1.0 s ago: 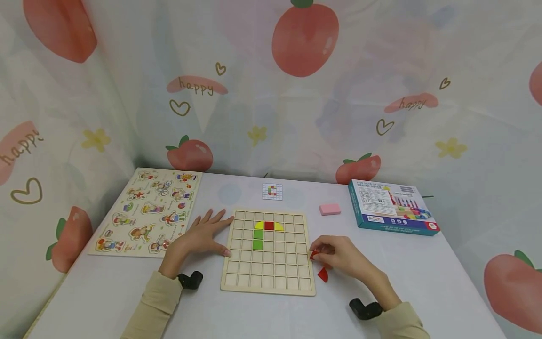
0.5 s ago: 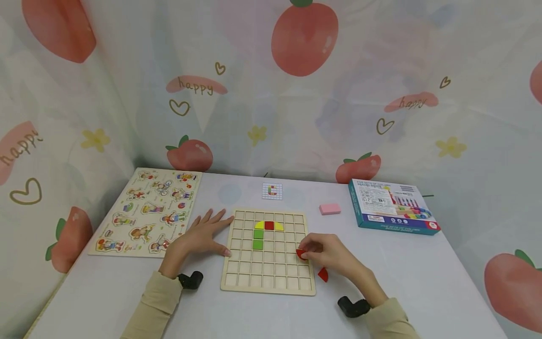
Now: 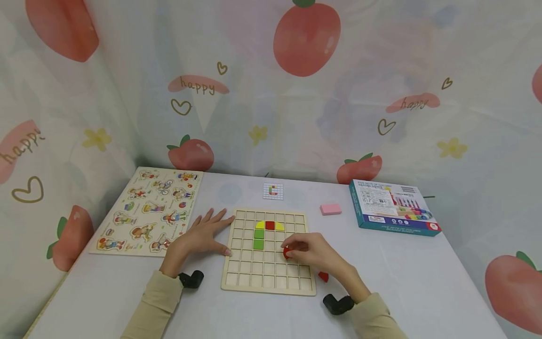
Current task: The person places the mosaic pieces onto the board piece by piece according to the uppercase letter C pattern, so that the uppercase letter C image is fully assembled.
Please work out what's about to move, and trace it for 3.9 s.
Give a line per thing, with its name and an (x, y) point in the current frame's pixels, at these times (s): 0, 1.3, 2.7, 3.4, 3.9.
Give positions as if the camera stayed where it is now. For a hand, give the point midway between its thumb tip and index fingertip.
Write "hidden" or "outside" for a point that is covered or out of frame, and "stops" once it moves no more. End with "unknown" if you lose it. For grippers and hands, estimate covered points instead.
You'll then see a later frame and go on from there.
red quarter-circle mosaic piece: (287, 252) (258, 253) stops
right hand: (294, 251) (266, 251) unknown

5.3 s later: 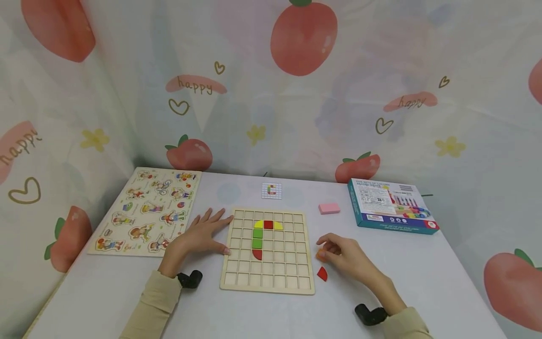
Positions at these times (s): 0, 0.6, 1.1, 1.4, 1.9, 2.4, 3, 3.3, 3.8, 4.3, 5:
orange square mosaic piece: (321, 255) (302, 253) (289, 253) (281, 253) (271, 255) stops
right hand: (328, 250) (311, 250) (298, 251) (291, 252) (281, 254) (278, 255) (282, 254) (292, 253) (312, 257) (329, 264) (329, 271)

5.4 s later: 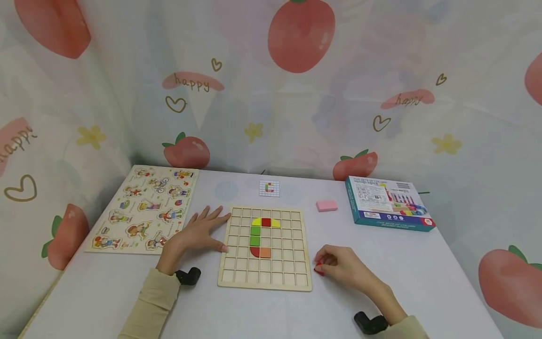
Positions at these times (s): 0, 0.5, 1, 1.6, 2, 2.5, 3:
red quarter-circle mosaic piece: (319, 268) (308, 262) (293, 254) (280, 253) stops
right hand: (324, 263) (315, 256) (302, 250) (289, 250) (288, 249) (287, 248) (299, 235)

